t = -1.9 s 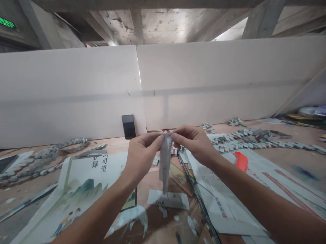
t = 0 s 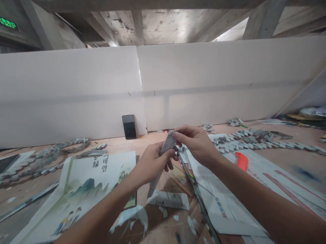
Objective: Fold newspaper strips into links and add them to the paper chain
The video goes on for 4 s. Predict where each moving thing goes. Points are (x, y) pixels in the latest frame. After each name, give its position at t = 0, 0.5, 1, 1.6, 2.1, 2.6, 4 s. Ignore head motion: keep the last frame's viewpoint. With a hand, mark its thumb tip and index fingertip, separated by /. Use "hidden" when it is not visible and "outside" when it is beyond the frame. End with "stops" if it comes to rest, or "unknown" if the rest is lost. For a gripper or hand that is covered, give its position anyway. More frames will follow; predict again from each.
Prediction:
folded newspaper strip: (161, 161) (163, 161) (163, 163) (162, 169) (161, 169) (159, 166) (164, 162)
left hand: (175, 149)/(176, 155) (177, 152)/(179, 158) (178, 148)/(180, 161) (177, 150)/(180, 162) (178, 148)/(179, 163) (173, 146)/(175, 154) (172, 143)/(178, 153)
right hand: (172, 133)/(171, 137) (172, 134)/(172, 137) (172, 134)/(172, 137) (170, 140)/(172, 144) (167, 146)/(175, 151) (172, 137)/(173, 142) (170, 138)/(174, 148)

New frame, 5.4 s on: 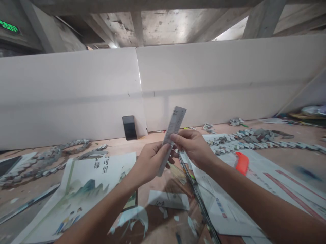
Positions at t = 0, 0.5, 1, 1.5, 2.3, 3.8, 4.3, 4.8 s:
folded newspaper strip: (171, 140) (175, 132) (171, 133) (162, 139) (160, 141) (162, 141) (167, 151) (167, 151)
left hand: (171, 143)/(176, 152) (171, 143)/(175, 152) (171, 143)/(175, 147) (160, 136)/(160, 140) (161, 139)/(163, 142) (163, 147)/(165, 150) (161, 161)/(167, 165) (161, 157)/(162, 163)
right hand: (171, 135)/(176, 145) (170, 135)/(177, 147) (169, 136)/(177, 148) (158, 157)/(164, 163) (156, 157)/(160, 172) (168, 145)/(169, 140) (174, 149)/(169, 150) (178, 144)/(173, 147)

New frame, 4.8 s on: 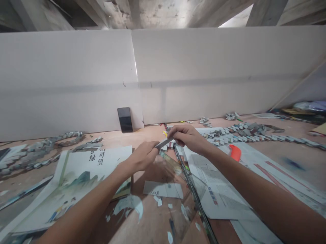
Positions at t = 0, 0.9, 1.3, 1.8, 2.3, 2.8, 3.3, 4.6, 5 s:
folded newspaper strip: (163, 144) (161, 143) (160, 139) (161, 140) (161, 140) (163, 138) (163, 138) (166, 138) (168, 136)
left hand: (156, 149)/(157, 155) (159, 148)/(164, 149) (166, 137)/(168, 145) (169, 139)/(169, 146) (168, 138)/(166, 149) (166, 135)/(166, 150) (167, 136)/(170, 146) (168, 141)/(172, 148) (167, 140)/(171, 147)
right hand: (174, 136)/(169, 139) (169, 139)/(164, 137) (170, 133)/(164, 129) (167, 130)/(167, 135) (168, 132)/(165, 132) (170, 129)/(166, 132) (169, 130)/(166, 133) (170, 128)/(172, 135) (172, 126)/(176, 135)

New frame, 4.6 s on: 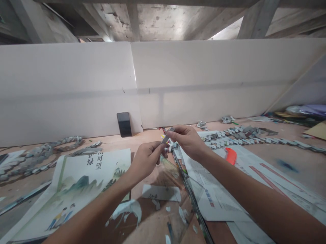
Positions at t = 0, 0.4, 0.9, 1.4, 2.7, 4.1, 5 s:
folded newspaper strip: (164, 142) (165, 139) (167, 136) (168, 136) (172, 126) (146, 148) (148, 146)
left hand: (165, 144)/(169, 151) (165, 143)/(168, 150) (164, 143)/(166, 153) (165, 144)/(167, 153) (163, 142)/(166, 153) (147, 141)/(149, 142) (151, 148)/(154, 147)
right hand: (167, 132)/(169, 138) (169, 130)/(172, 139) (168, 131)/(171, 138) (169, 131)/(172, 139) (166, 132)/(170, 141) (147, 164)/(153, 167) (153, 158)/(158, 162)

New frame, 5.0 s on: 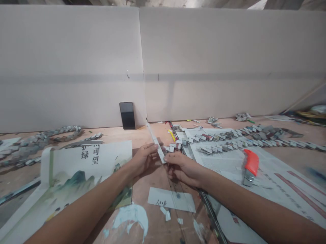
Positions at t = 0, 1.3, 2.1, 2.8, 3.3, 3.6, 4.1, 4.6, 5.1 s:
folded newspaper strip: (156, 144) (166, 150) (171, 144) (165, 154) (162, 154) (165, 153) (167, 151) (166, 147) (167, 142)
left hand: (159, 145)/(161, 144) (166, 156)/(168, 152) (164, 154)/(165, 154) (161, 153)/(165, 152) (166, 158)/(166, 153) (162, 154)/(167, 152) (162, 153)/(165, 152) (162, 153)/(165, 153) (163, 156)/(165, 157)
right hand: (162, 159)/(168, 164) (170, 155)/(167, 153) (170, 150)/(169, 151) (171, 157)/(165, 157) (169, 155)/(166, 154) (170, 154)/(166, 153) (171, 153)/(167, 152) (171, 154)/(167, 153) (170, 154)/(167, 156)

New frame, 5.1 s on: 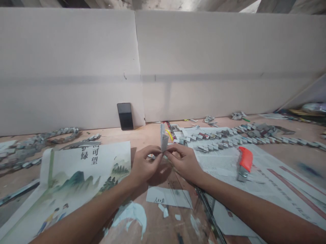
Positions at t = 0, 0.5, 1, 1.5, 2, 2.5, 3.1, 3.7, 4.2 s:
folded newspaper strip: (164, 142) (167, 144) (168, 147) (164, 145) (163, 147) (161, 149) (138, 128) (141, 128) (145, 125)
clear plastic set square: (184, 201) (184, 201) (184, 201) (184, 201) (186, 194) (193, 196) (215, 157) (227, 175) (206, 178)
left hand: (161, 155)/(163, 156) (163, 157)/(163, 156) (164, 154)/(166, 154) (161, 148)/(160, 149) (159, 146)/(158, 147) (162, 140)/(167, 143) (142, 118)/(145, 124) (144, 120)/(144, 130) (147, 121)/(149, 133)
right hand: (167, 153)/(165, 155) (169, 148)/(167, 148) (171, 145)/(171, 141) (171, 143)/(173, 141) (172, 149)/(171, 151) (162, 162)/(164, 163) (191, 134)/(188, 135) (194, 144)/(191, 145) (183, 142)/(184, 147)

